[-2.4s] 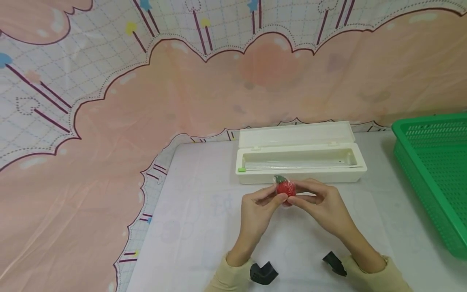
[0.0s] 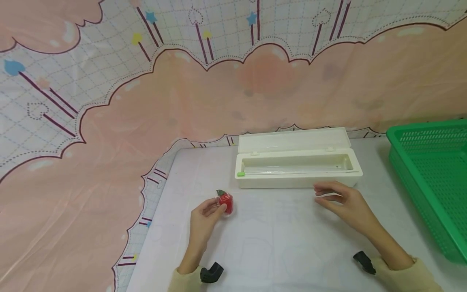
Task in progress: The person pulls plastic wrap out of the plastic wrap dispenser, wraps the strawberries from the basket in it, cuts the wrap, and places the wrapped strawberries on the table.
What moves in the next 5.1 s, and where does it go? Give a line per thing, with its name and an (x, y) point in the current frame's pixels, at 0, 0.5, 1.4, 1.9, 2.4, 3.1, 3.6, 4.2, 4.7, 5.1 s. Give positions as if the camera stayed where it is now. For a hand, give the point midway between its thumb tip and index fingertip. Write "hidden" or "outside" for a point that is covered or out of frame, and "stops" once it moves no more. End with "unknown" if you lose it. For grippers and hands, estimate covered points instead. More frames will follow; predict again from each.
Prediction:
left hand: (219, 202) (213, 204) (207, 192) (222, 180) (245, 172) (262, 168) (265, 171) (265, 169) (265, 164) (265, 160)
right hand: (311, 194) (318, 195) (322, 191) (321, 186) (320, 178) (312, 170) (304, 171) (304, 171) (299, 169) (287, 167)

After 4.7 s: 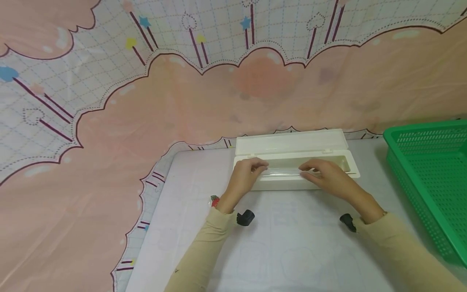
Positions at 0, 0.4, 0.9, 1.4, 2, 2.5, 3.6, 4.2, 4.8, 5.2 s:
clear plastic wrap: (285, 170) (280, 171) (276, 170) (282, 168) (280, 168) (283, 168) (273, 167) (278, 166) (283, 166) (283, 166)
left hand: (262, 167) (262, 163) (262, 163) (262, 163) (262, 162) (263, 167) (255, 164) (256, 160) stops
right hand: (296, 172) (284, 170) (278, 168) (290, 169) (285, 170) (292, 168) (278, 169) (288, 165) (301, 166) (301, 163)

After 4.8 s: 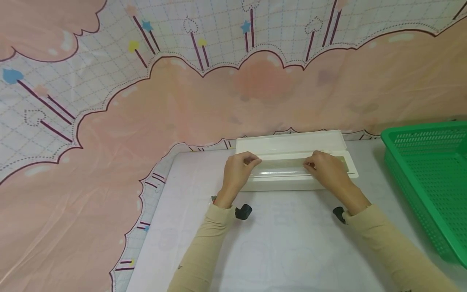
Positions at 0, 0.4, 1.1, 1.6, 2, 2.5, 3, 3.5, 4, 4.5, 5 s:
clear plastic wrap: (282, 166) (283, 166) (282, 167) (285, 166) (286, 167) (285, 167) (287, 167) (289, 166) (289, 164) stops
left hand: (255, 160) (255, 160) (255, 161) (250, 168) (246, 169) (242, 170) (238, 169) (237, 167) (237, 163) (239, 158) (237, 155)
right hand: (300, 166) (300, 163) (301, 164) (311, 158) (315, 159) (315, 161) (325, 163) (330, 159) (332, 154) (335, 154) (336, 152)

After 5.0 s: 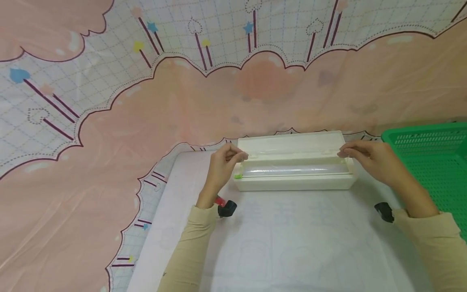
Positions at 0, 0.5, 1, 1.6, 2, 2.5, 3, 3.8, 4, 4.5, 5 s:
clear plastic wrap: (293, 161) (291, 159) (292, 157) (291, 155) (292, 154) (292, 152) (294, 152) (293, 151) (293, 154) (292, 174) (292, 191)
left hand: (238, 154) (236, 150) (233, 149) (230, 146) (227, 143) (223, 141) (221, 141) (214, 141) (213, 145) (213, 167) (219, 191)
right hand: (337, 152) (337, 146) (338, 143) (342, 139) (346, 135) (352, 131) (361, 129) (374, 123) (376, 130) (367, 165) (360, 196)

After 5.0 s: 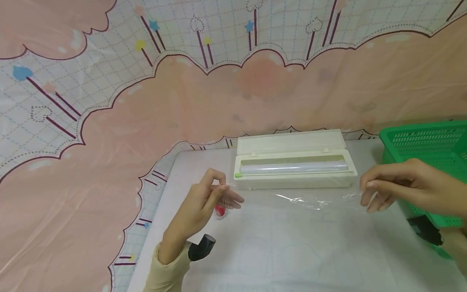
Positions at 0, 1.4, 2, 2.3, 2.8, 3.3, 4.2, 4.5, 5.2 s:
clear plastic wrap: (294, 186) (293, 213) (294, 219) (294, 222) (295, 227) stops
left hand: (222, 188) (239, 232) (245, 248) (243, 259) (240, 271) (248, 254) (253, 254) stops
right hand: (361, 190) (332, 237) (338, 250) (341, 258) (334, 250) (333, 253) (327, 252) (328, 251) (333, 247)

